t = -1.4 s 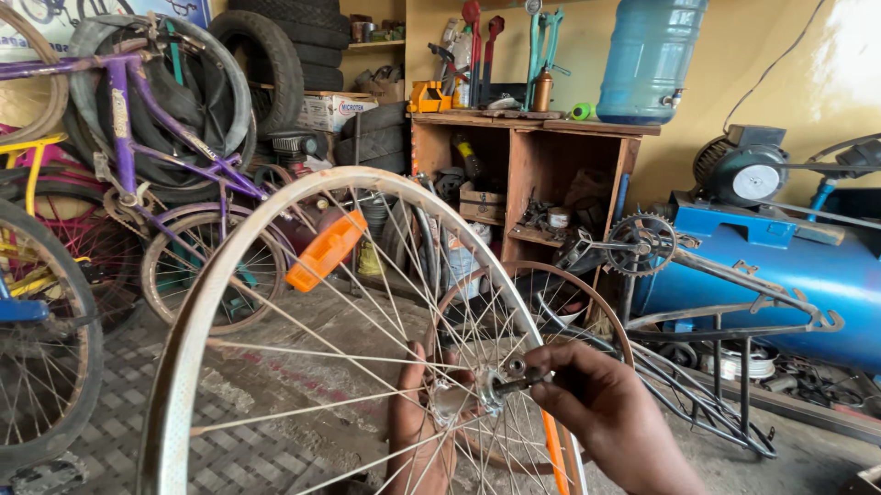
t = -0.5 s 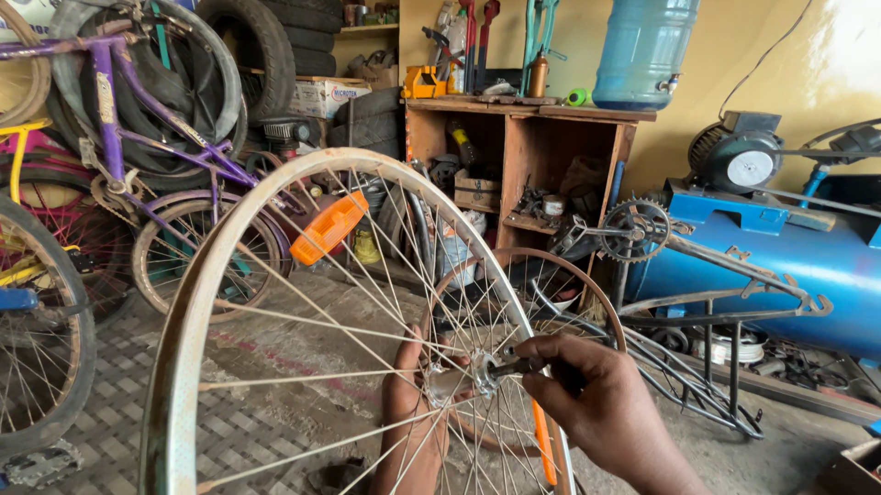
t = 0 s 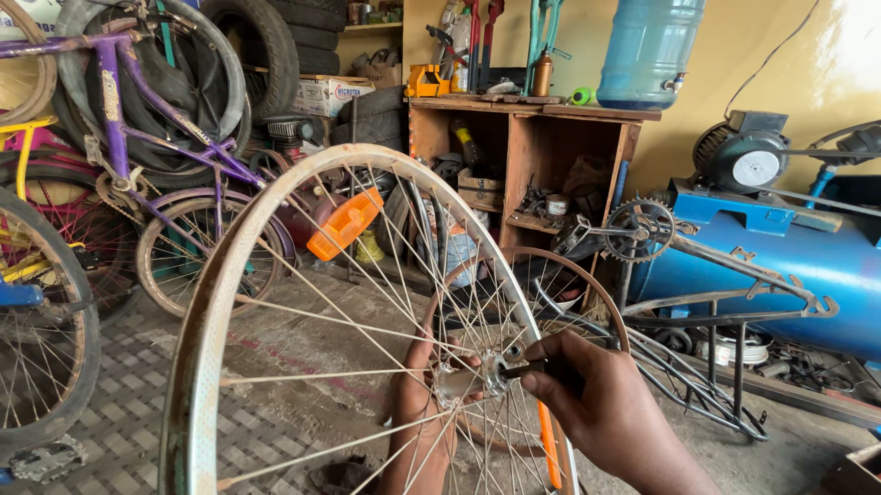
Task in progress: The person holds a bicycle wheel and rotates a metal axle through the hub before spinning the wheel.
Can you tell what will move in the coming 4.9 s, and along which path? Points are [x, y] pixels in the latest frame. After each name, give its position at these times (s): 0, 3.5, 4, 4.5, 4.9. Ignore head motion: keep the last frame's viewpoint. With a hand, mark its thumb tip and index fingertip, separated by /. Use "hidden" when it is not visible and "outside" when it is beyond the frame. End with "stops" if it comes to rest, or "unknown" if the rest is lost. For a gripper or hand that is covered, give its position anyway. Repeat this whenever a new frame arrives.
dark metal axle: [520, 370] [513, 379] [511, 377] [509, 375] [492, 373]
right hand: [522, 379]/[533, 368] [520, 377]/[532, 347] [521, 383]/[536, 370] [517, 382]/[533, 364] [503, 375]/[514, 346]

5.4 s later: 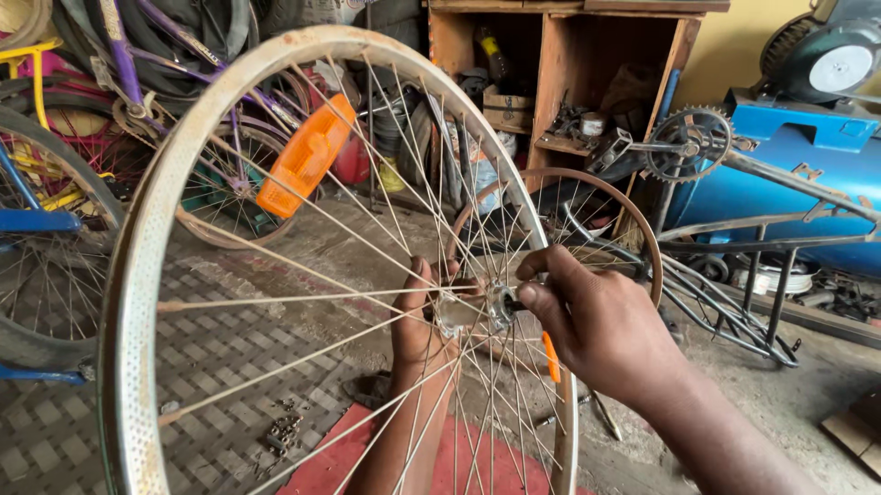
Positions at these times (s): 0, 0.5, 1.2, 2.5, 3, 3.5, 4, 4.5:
silver spoked bicycle wheel with orange reflectors: [458, 308] [480, 326] [517, 332] [597, 343] [631, 350] [678, 357] [720, 361] [752, 367]
dark metal axle: [513, 302] [547, 323] [599, 338] [684, 349] [730, 359] [782, 367] [821, 371] [853, 376]
left hand: [417, 273]/[432, 270] [440, 277]/[465, 280] [481, 289]/[506, 292] [561, 302]/[584, 305] [597, 310]/[617, 312] [646, 319]/[656, 319] [692, 325]/[706, 325] [726, 331]/[737, 331]
right hand: [523, 314]/[536, 286] [550, 337]/[571, 307] [599, 351]/[612, 323] [687, 362]/[692, 343] [734, 371]/[738, 346] [789, 377]/[784, 350] [826, 389]/[818, 353] [854, 392]/[848, 362]

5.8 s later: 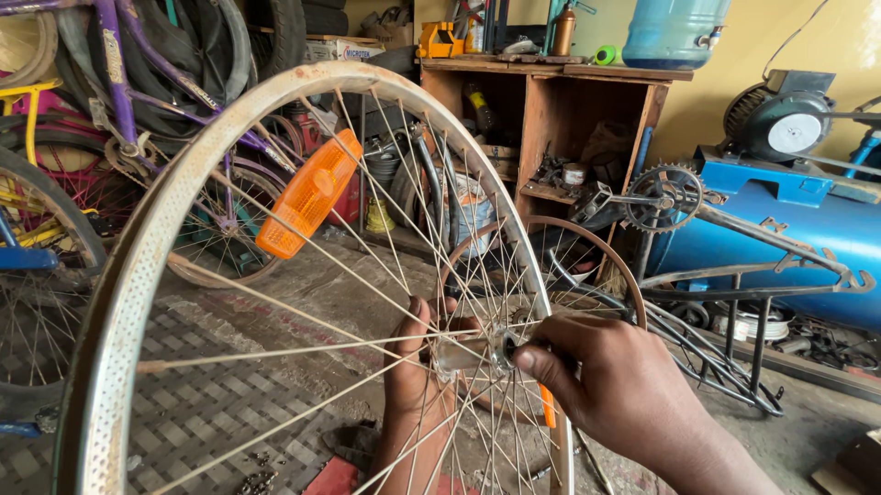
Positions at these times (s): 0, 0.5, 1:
silver spoked bicycle wheel with orange reflectors: [454, 353] [542, 376] [639, 397]
dark metal axle: [513, 352] [613, 374] [735, 404]
left hand: [415, 303]/[442, 306] [505, 324]/[528, 326] [602, 351]/[611, 346]
right hand: [522, 365]/[533, 346] [614, 383]/[623, 366] [749, 412]/[743, 378]

